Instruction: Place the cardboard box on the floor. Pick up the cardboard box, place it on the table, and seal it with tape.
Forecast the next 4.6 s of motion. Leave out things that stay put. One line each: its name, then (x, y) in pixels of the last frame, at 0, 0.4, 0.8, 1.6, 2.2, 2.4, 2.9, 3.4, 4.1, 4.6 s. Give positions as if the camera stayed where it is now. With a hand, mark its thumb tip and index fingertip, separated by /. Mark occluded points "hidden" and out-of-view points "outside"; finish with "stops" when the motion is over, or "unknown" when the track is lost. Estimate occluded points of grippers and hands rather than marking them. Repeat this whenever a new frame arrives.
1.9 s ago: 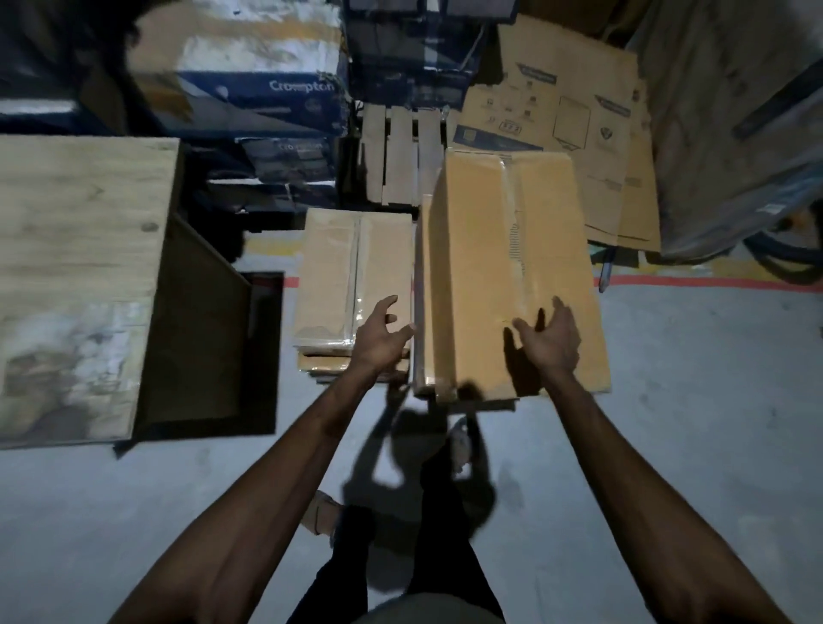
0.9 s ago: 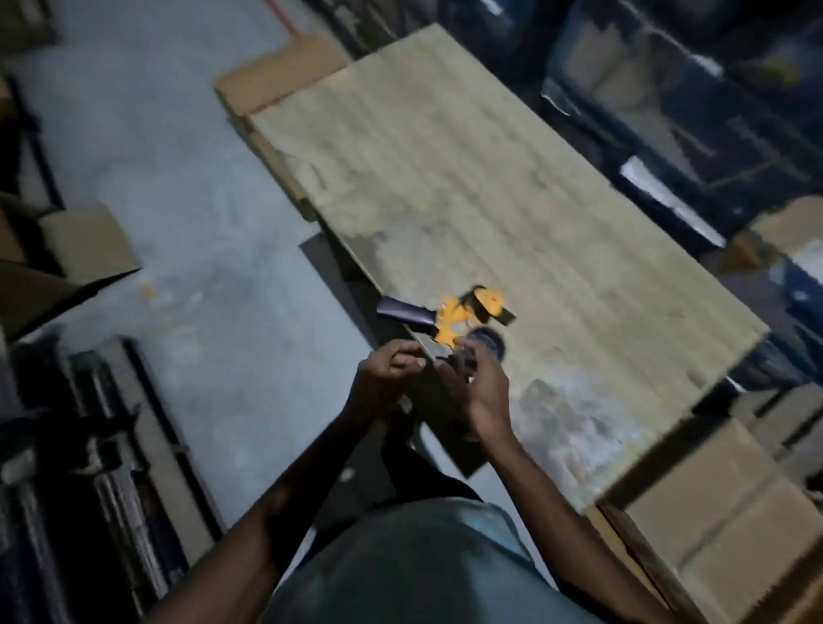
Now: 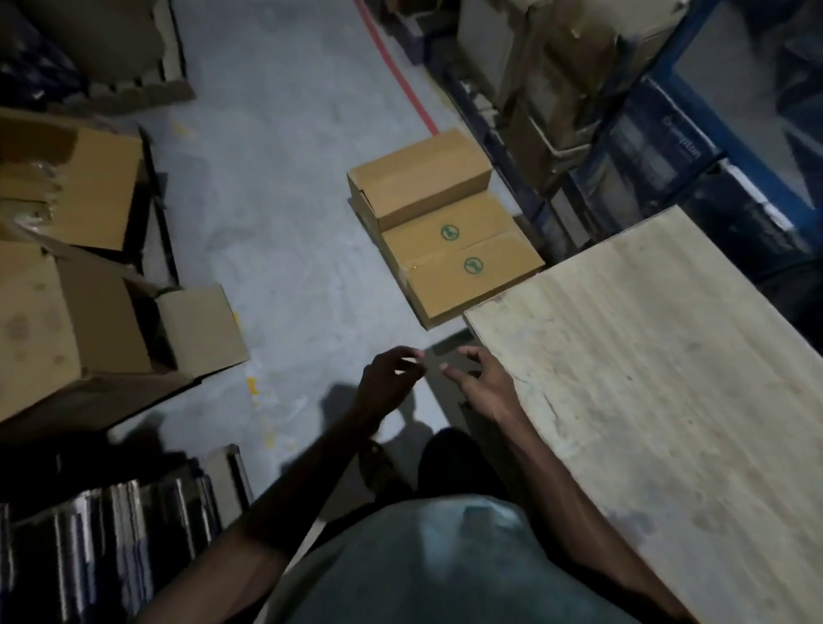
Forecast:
long plain cardboard box: (420, 176) (420, 176) (420, 176) (420, 176) (425, 166) (421, 136) (455, 21) (521, 15) (681, 344) (771, 373)
left hand: (425, 366)/(425, 360) (387, 232)/(387, 230) (395, 134)/(396, 130) (394, 154)/(389, 143) (399, 155)/(397, 152) (400, 128)/(394, 122) outside/(414, 6) outside (687, 285)/(655, 265) (759, 340)/(709, 295)
right hand: (441, 362)/(456, 349) (412, 231)/(426, 232) (414, 129)/(426, 138) (411, 163)/(429, 185) (416, 175)/(438, 193) (419, 136)/(441, 162) (457, 28)/(496, 63) (552, 23)/(627, 67) (731, 376)/(772, 451) outside

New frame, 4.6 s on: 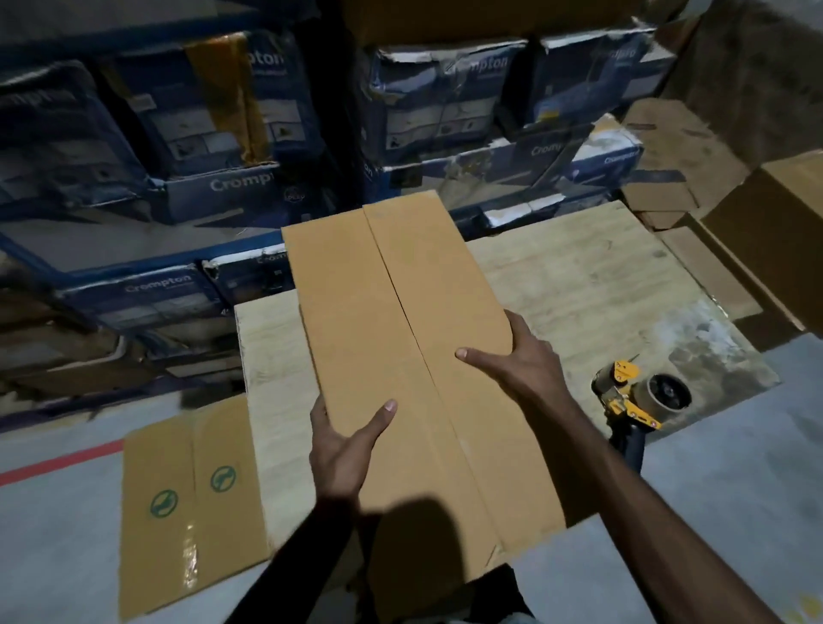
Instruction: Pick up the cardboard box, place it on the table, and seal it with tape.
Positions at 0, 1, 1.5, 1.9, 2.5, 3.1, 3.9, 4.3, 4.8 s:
long plain cardboard box: (422, 380) (477, 359) (464, 355) (440, 357) (512, 374) (576, 386) (539, 368) stops
yellow and black tape dispenser: (635, 405) (635, 405) (635, 405) (643, 399) (804, 250) (536, 282) (488, 320) (494, 314) (495, 305)
left hand: (395, 400)/(338, 387) (517, 377)/(435, 399) (442, 325)/(422, 294) (364, 280)/(315, 262) (417, 307)/(342, 295) (424, 342)/(361, 331) (403, 320)/(422, 341) (432, 363)/(437, 366) (444, 353)/(441, 363)
right hand: (461, 347)/(498, 312) (499, 296)/(495, 257) (661, 400)/(684, 413) (616, 409)/(646, 421) (749, 273)/(776, 275) (531, 328)/(539, 306) (514, 372)/(520, 337) (520, 373)/(523, 333) (522, 364)/(524, 321)

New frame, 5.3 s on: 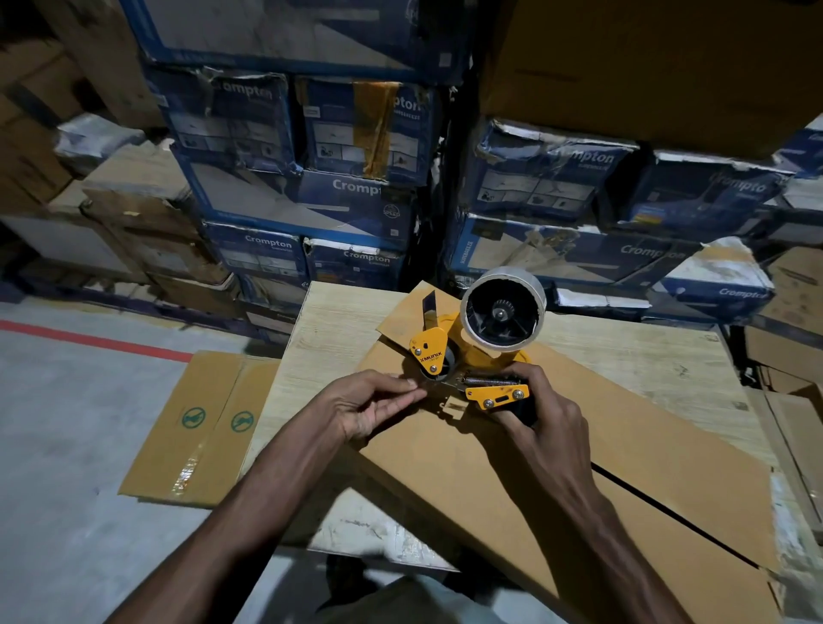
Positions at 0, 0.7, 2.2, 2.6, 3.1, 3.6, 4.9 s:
long plain cardboard box: (566, 470) (566, 470) (566, 470) (566, 470) (566, 470) (566, 470) (537, 458)
yellow and black tape dispenser: (478, 347) (498, 343) (471, 357) (479, 358) (477, 361) (469, 358) (580, 427)
left hand: (413, 396)/(417, 386) (345, 312)/(352, 291) (372, 337)/(369, 317) (373, 345)/(379, 337) (374, 350)/(381, 336) (407, 363)/(406, 326) (422, 376)/(428, 340)
right hand: (491, 409)/(505, 371) (535, 392)/(525, 357) (509, 410)/(498, 377) (509, 412)/(500, 376) (506, 413)/(499, 380) (504, 412)/(493, 381) (629, 493)/(621, 460)

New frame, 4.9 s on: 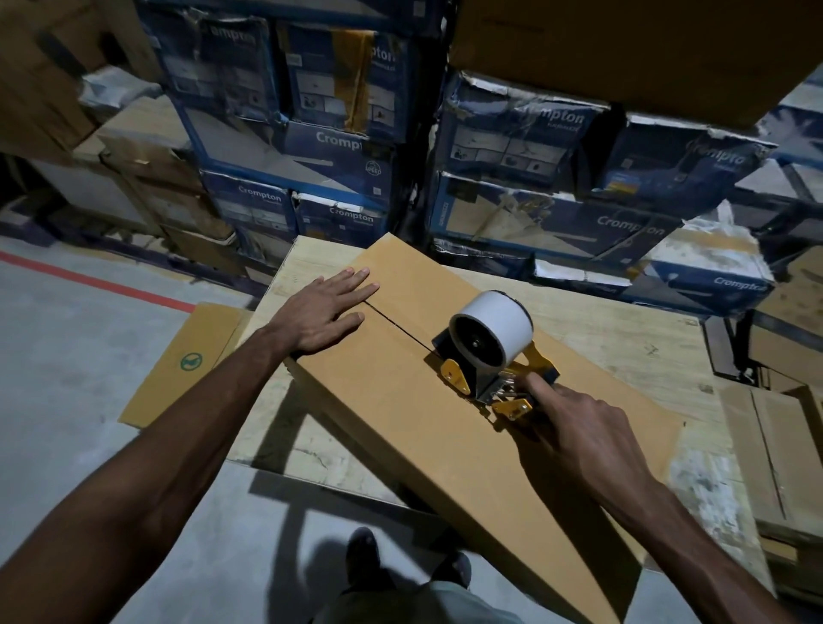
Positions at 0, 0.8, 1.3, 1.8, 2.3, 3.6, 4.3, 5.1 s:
long plain cardboard box: (482, 412) (478, 412) (478, 410) (478, 410) (478, 410) (464, 388) (503, 411) (509, 413)
yellow and black tape dispenser: (489, 360) (506, 376) (547, 376) (548, 383) (537, 393) (643, 479) (637, 474) (702, 526)
left hand: (362, 312)/(375, 281) (453, 400)/(455, 338) (409, 328)/(401, 290) (402, 324)/(399, 290) (412, 343)/(411, 299) (506, 467)/(523, 398) (596, 532)/(587, 452) outside/(650, 495)
right hand: (522, 421)/(519, 392) (546, 445)/(543, 407) (600, 474)/(587, 412) (604, 474)/(590, 417) (583, 466)/(576, 423) (716, 577)/(695, 511) (714, 550)/(688, 513) (769, 623)/(760, 567)

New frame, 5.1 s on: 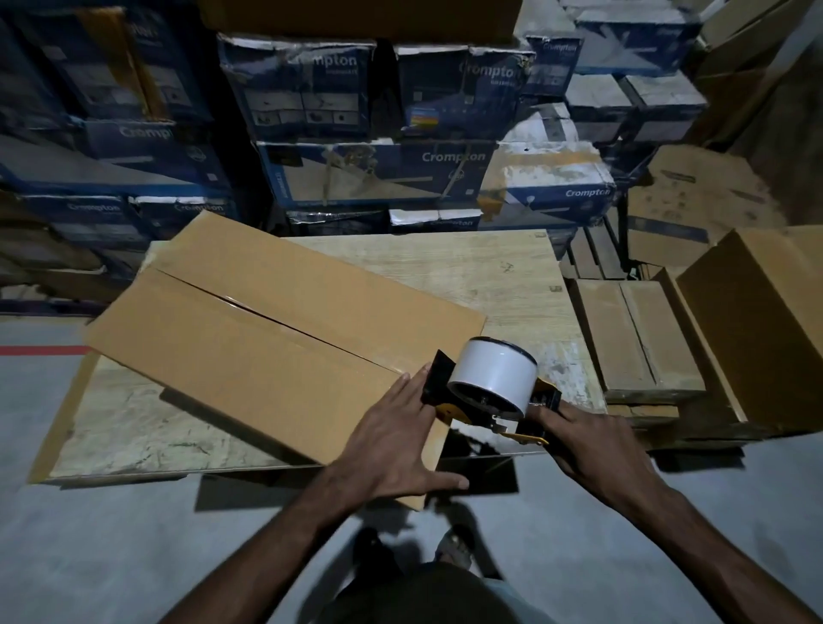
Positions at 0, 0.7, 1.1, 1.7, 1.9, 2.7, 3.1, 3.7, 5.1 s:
long plain cardboard box: (293, 341) (256, 316) (260, 311) (260, 311) (260, 311) (285, 317) (282, 316) (301, 296) (292, 290)
yellow and black tape dispenser: (490, 392) (463, 363) (479, 387) (448, 389) (439, 399) (520, 385) (516, 390) (495, 351) (367, 390)
left hand: (470, 474)/(449, 380) (395, 413)/(409, 342) (395, 413)/(399, 333) (397, 417)/(402, 335) (402, 421)/(402, 336) (328, 455)/(372, 387) (278, 452)/(282, 399) (321, 421)/(307, 357) (305, 455)/(311, 444)
right hand: (549, 453)/(524, 408) (517, 416)/(492, 385) (530, 447)/(506, 407) (482, 439)/(470, 402) (479, 438)/(465, 411) (490, 389)/(500, 394) (481, 402)/(491, 402) (473, 378)/(481, 372) (407, 451)/(389, 405)

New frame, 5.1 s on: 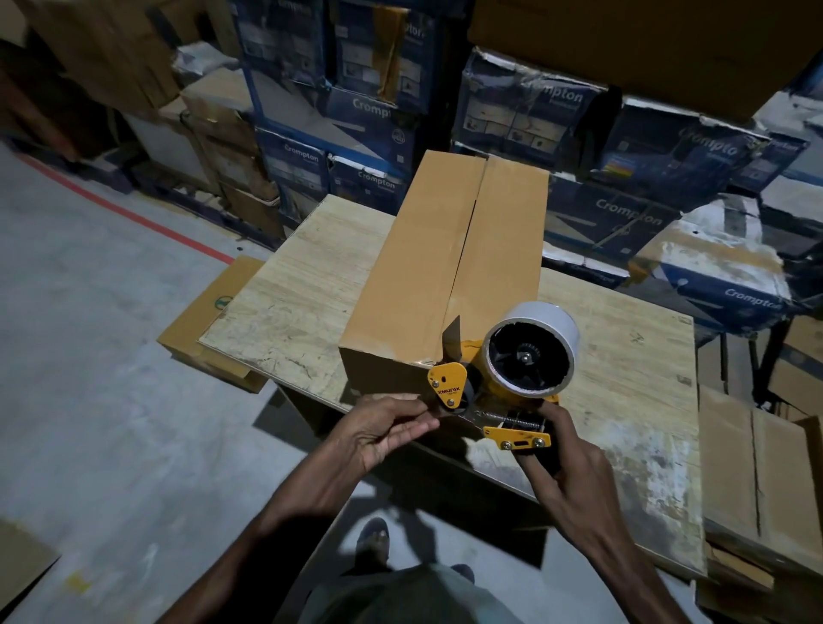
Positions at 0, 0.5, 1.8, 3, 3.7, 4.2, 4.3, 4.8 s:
yellow and black tape dispenser: (504, 381) (456, 365) (442, 337) (441, 348) (439, 349) (434, 348) (434, 349) (495, 366)
left hand: (422, 412)/(427, 406) (387, 386)/(387, 384) (331, 333)/(326, 341) (341, 349)/(340, 359) (365, 382)/(334, 338) (359, 366)/(370, 338) stops
right hand: (517, 451)/(523, 402) (488, 423)/(480, 378) (487, 383)/(474, 342) (487, 393)/(471, 351) (484, 392)/(469, 350) (482, 395)/(466, 355) (484, 396)/(467, 355) (552, 412)/(528, 374)

